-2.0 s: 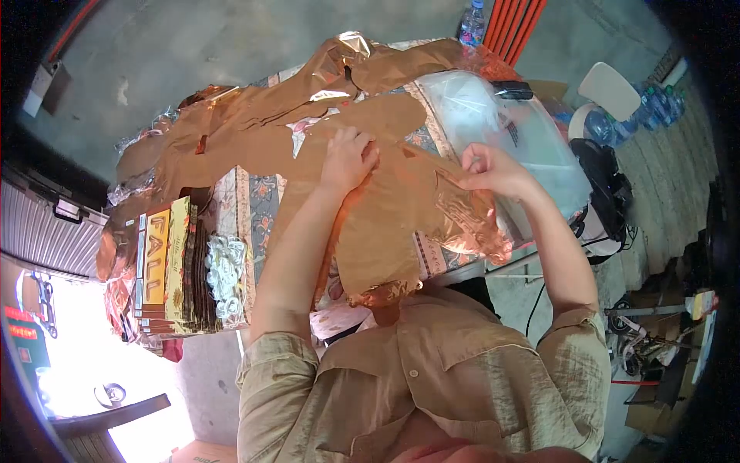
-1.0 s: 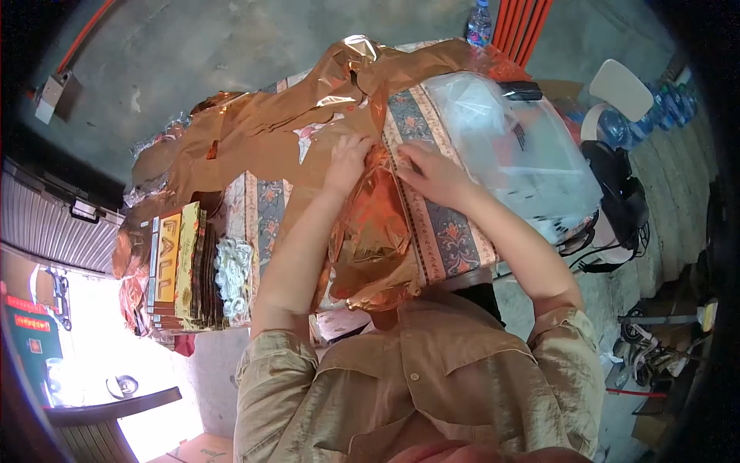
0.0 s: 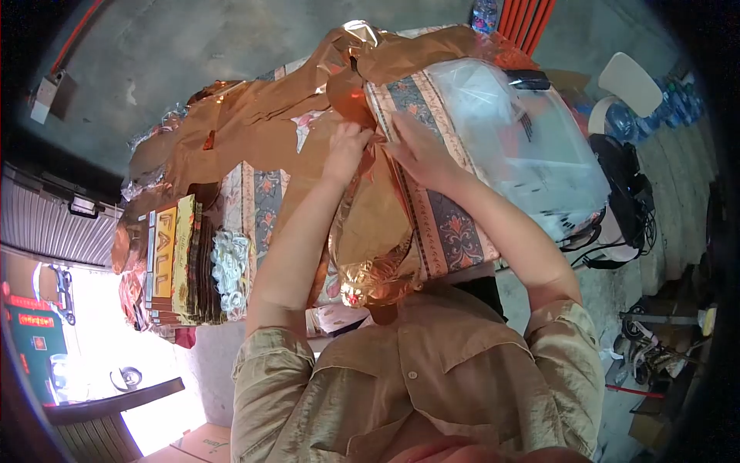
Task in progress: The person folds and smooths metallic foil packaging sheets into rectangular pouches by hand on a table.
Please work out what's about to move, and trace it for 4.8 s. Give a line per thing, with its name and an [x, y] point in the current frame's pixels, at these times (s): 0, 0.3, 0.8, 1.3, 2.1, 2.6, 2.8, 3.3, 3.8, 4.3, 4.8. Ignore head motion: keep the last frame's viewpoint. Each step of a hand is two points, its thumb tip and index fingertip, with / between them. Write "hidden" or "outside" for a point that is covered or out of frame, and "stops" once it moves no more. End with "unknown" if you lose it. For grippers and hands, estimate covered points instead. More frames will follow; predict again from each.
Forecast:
copper foil balloon sheet: [370, 214] [370, 217] [367, 219] [369, 213] [365, 219] [351, 209] [351, 204] [360, 205] [342, 214] [334, 223] [342, 220]
left hand: [365, 145]/[371, 135] [363, 144]/[371, 130] [363, 146]/[369, 135] [365, 143]/[371, 131] [361, 143]/[364, 144] [302, 105]/[301, 91] [359, 126]/[364, 117] [366, 109]/[362, 101] [321, 156]/[313, 146] [268, 298]/[254, 298] [281, 292]/[270, 286]
right hand: [388, 147]/[393, 112] [364, 190]/[378, 142] [362, 192]/[379, 141] [378, 163]/[388, 127] [366, 212]/[375, 158] stops

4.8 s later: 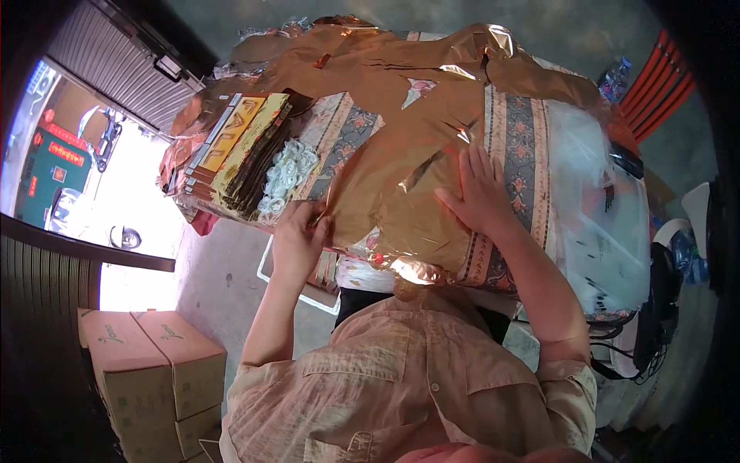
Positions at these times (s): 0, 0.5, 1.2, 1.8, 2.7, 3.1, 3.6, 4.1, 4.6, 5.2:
copper foil balloon sheet: [416, 185] [437, 184] [440, 183] [440, 183] [437, 182] [433, 204] [430, 220] [431, 222] [427, 171] [425, 166]
left hand: [325, 219]/[318, 209] [429, 258]/[448, 225] [407, 202]/[414, 182] [407, 204]/[419, 183] [408, 203]/[420, 184] [380, 239]/[400, 222] [387, 259]/[404, 246] [387, 250]/[398, 239] [395, 193]/[395, 198] [384, 191]/[390, 180]

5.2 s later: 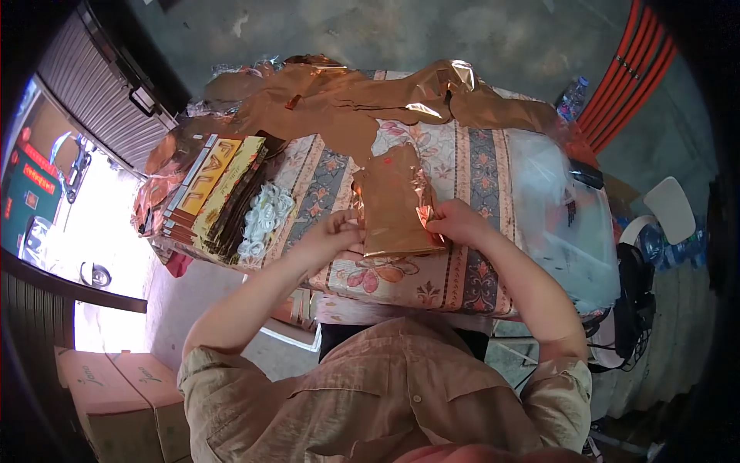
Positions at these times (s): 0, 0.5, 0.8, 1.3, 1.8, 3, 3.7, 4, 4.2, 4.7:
left hand: [361, 231]/[365, 220] [369, 249]/[367, 229] [373, 246]/[370, 225] [390, 272]/[400, 238] [389, 273]/[401, 239] [355, 235]/[361, 217] [355, 228]/[367, 212] [357, 228]/[372, 210] [359, 216]/[370, 190] [371, 223]/[363, 173]
right hand: [428, 228]/[434, 236] [425, 221]/[433, 231] [425, 220]/[432, 230] [426, 221]/[434, 228] [439, 216]/[444, 207] [402, 241]/[411, 200] stops

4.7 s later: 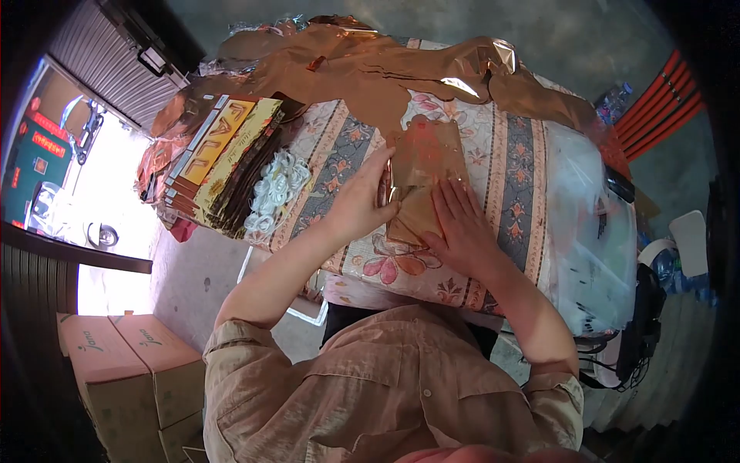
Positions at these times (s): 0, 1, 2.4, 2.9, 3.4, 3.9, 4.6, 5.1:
left hand: [394, 206]/[392, 150] [380, 209]/[387, 195] [396, 208]/[397, 157] [395, 210]/[399, 177] [394, 209]/[396, 172] [394, 209]/[396, 173] unknown
right hand: [426, 232]/[438, 185] [425, 231]/[440, 187] [425, 233]/[437, 187] [460, 206]/[464, 167] [477, 209]/[471, 182] [472, 202]/[469, 173] [463, 191]/[465, 174] [455, 178]/[466, 177]

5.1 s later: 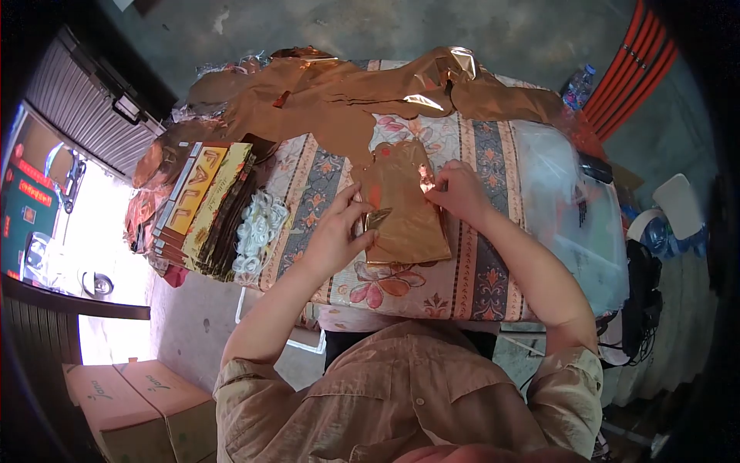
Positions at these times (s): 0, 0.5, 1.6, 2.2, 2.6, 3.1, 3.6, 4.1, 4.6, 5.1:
left hand: [372, 236]/[371, 210] [372, 235]/[370, 211] [357, 244]/[353, 232] [372, 261]/[361, 264] [366, 265]/[357, 250] [377, 295]/[377, 261] [368, 251]/[371, 228] [387, 234]/[388, 216] stops
right hand: [428, 195]/[439, 192] [426, 195]/[438, 186] [397, 232]/[397, 189] stops

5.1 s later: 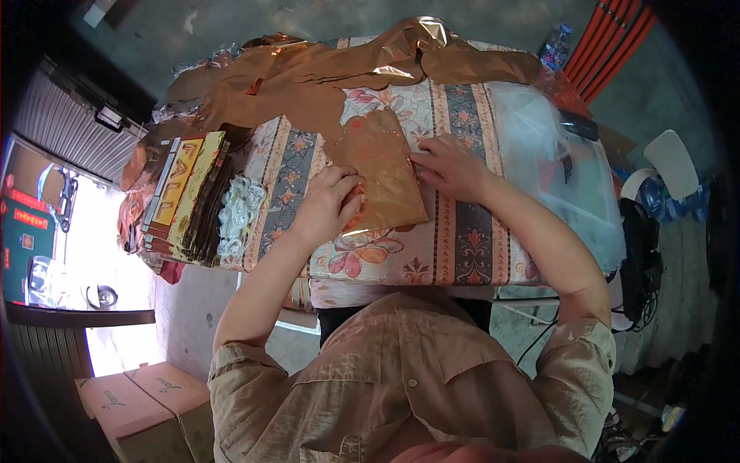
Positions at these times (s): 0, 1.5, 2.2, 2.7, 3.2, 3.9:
left hand: [360, 200]/[359, 183] [362, 199]/[359, 181] [358, 223]/[360, 200] [333, 196]/[335, 184] [345, 179]/[340, 165] [341, 153]/[328, 148]
right hand: [426, 175]/[413, 157] [384, 187]/[381, 150] stops

